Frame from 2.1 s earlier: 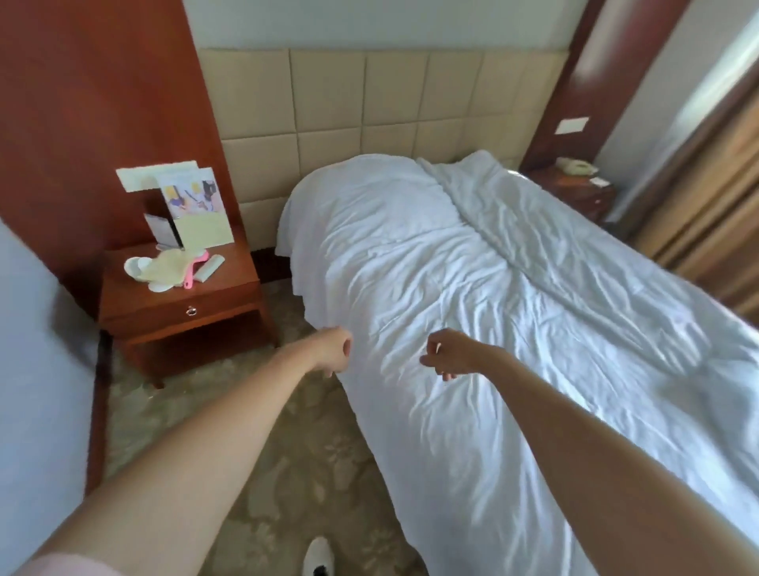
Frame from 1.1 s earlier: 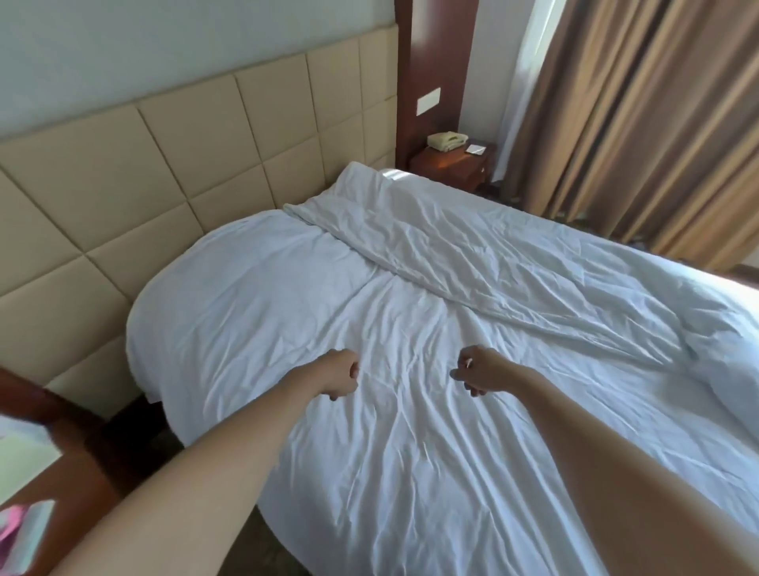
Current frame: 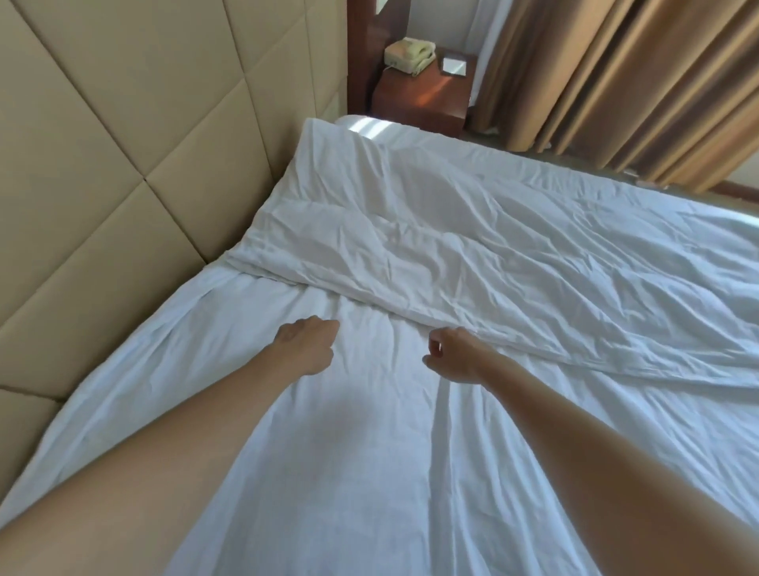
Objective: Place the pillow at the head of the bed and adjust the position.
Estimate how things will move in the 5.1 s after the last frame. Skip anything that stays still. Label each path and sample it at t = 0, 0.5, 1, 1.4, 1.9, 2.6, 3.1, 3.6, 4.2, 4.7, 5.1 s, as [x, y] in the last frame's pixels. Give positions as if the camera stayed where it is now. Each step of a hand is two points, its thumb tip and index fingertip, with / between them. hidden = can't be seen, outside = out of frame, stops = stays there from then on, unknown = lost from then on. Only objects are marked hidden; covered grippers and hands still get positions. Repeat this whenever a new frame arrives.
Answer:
white duvet: [510, 333] [490, 306] [489, 318] [505, 356] [491, 373] [516, 355] [517, 369] [515, 345] [515, 345] outside outside
left hand: [320, 341]/[323, 342] [336, 330]/[337, 290] [275, 313]/[287, 314] [272, 346]/[294, 330] [467, 413]/[473, 395] [568, 395]/[566, 392] [557, 438]/[559, 429] [679, 481]/[683, 484] outside outside outside
right hand: [429, 357]/[437, 359] [425, 315]/[427, 314] [392, 328]/[416, 345] [391, 396]/[400, 372] [584, 440]/[582, 429] [662, 402]/[657, 392] [678, 449]/[682, 450] outside outside outside outside

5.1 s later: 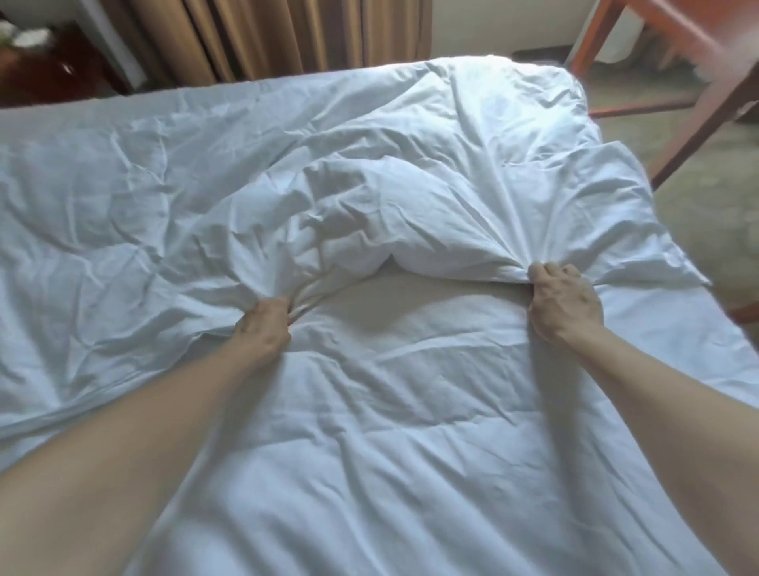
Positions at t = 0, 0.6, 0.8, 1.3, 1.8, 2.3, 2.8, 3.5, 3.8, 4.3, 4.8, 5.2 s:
white duvet: [225, 297] [211, 361] [247, 330] [247, 330] [247, 330] [247, 330] outside outside hidden hidden hidden hidden
left hand: [280, 322]/[285, 320] [262, 437]/[270, 435] [231, 479]/[237, 476] outside unknown
right hand: [548, 288]/[537, 281] [594, 401]/[580, 381] [510, 428]/[502, 419] outside/[124, 570] outside unknown

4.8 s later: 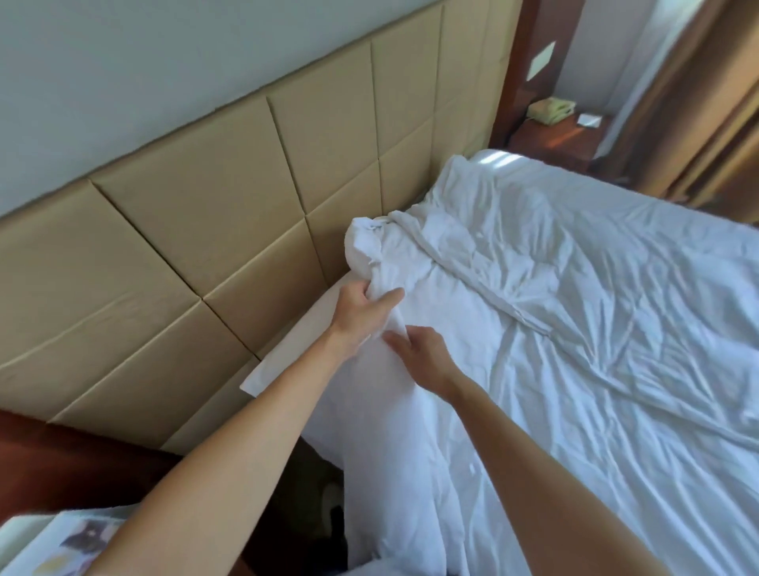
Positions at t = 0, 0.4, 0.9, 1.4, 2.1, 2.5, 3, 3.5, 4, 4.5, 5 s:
white duvet: [569, 368] [681, 401] [720, 411] outside [745, 451] [716, 456] [704, 426] [566, 383] [473, 282] [492, 225] [545, 177]
left hand: [400, 293]/[391, 305] [463, 318]/[435, 313] [522, 250]/[486, 248] [558, 314]/[536, 285] [568, 221]/[533, 233] [551, 275]/[515, 206] [501, 289]/[456, 279] [431, 227]/[393, 218] [377, 113]/[355, 117] [418, 71]/[397, 59] [478, 48]/[462, 40]
right hand: [386, 333]/[399, 361] [477, 285]/[475, 310] [500, 306]/[512, 276] [551, 298]/[537, 338] [550, 356]/[539, 356] [547, 345]/[556, 387] [525, 258]/[507, 309] [478, 288]/[486, 355] [512, 96]/[508, 156] [549, 10]/[550, 71] [581, 9]/[578, 56]

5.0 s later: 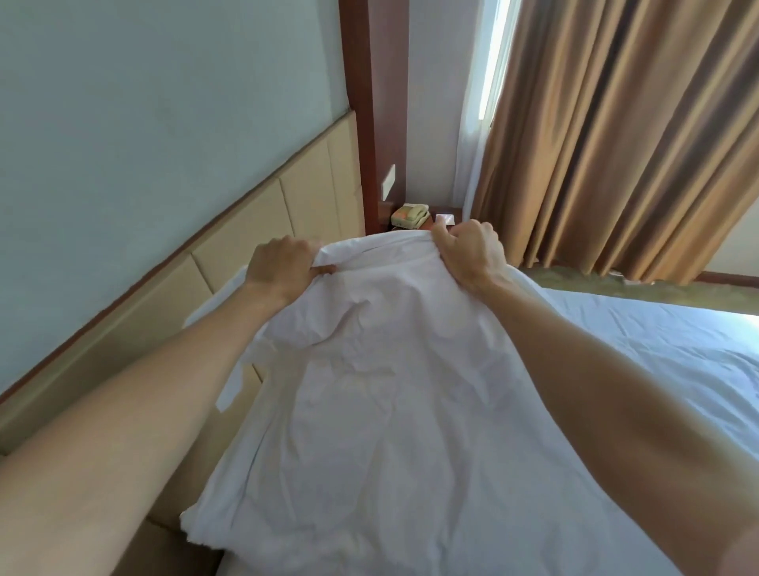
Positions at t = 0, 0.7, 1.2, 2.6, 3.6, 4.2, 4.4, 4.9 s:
white duvet: [474, 416] [465, 327] [631, 466] [631, 466] [631, 466] [631, 466] [631, 466] outside
left hand: [337, 267]/[314, 255] [341, 222]/[340, 211] [342, 362]/[337, 363] outside outside outside outside outside
right hand: [441, 217]/[452, 257] [433, 200]/[448, 229] [472, 356]/[482, 368] outside outside outside outside outside

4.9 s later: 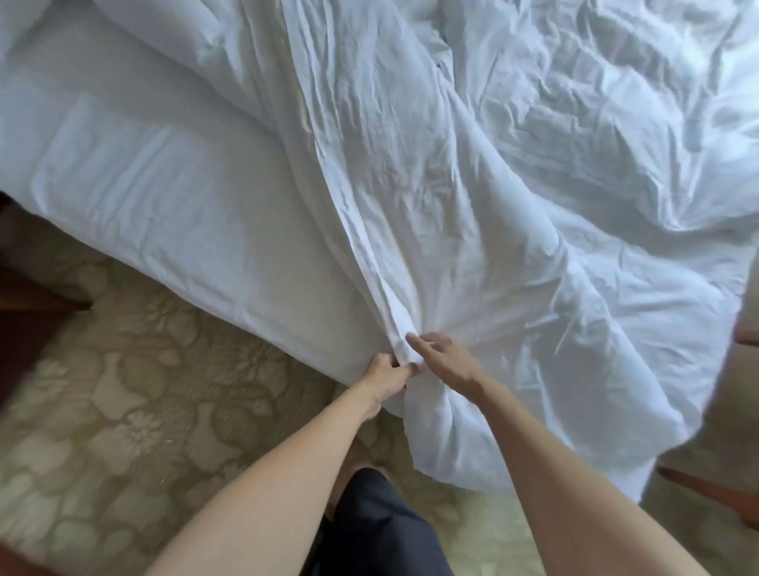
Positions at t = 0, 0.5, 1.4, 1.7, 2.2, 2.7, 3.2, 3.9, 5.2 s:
white duvet: [474, 178] [590, 211] outside outside outside outside outside [404, 123] [404, 123]
left hand: [425, 363]/[423, 364] [610, 461]/[560, 407] outside outside outside outside outside outside outside
right hand: [404, 336]/[413, 354] [542, 379]/[541, 365] outside outside outside outside outside outside outside

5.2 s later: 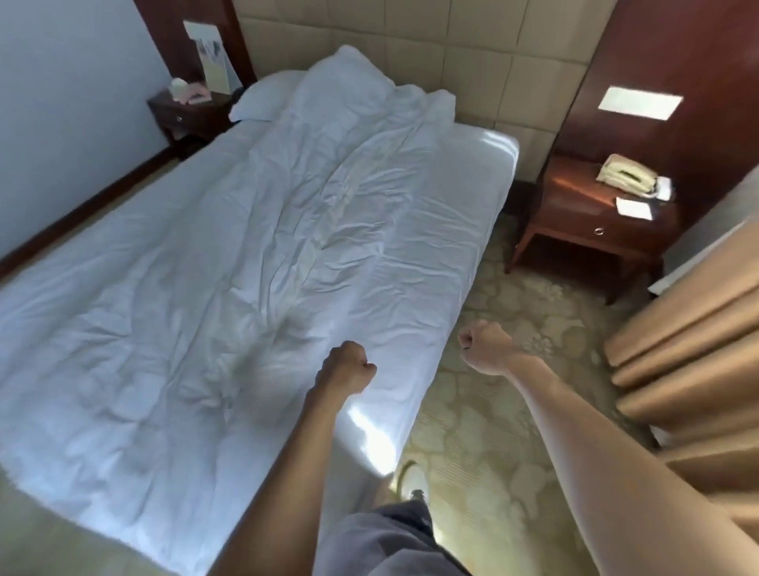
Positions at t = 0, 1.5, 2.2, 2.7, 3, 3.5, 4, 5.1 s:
white duvet: [249, 261] [249, 261] [249, 261] [267, 265] [277, 270] [269, 273] [281, 269] [316, 224]
left hand: [367, 369]/[361, 375] [430, 184]/[433, 183] [348, 208]/[347, 209] [322, 233]/[298, 230] [338, 252]/[320, 241] [311, 251]/[303, 252] [353, 258]/[348, 254] [410, 170]/[397, 165]
right hand: [477, 350]/[472, 350] [447, 152]/[453, 143] [356, 183]/[358, 174] [336, 216]/[309, 209] [347, 225]/[326, 220] [327, 217]/[320, 222] [357, 219]/[356, 222] [413, 166]/[398, 156]

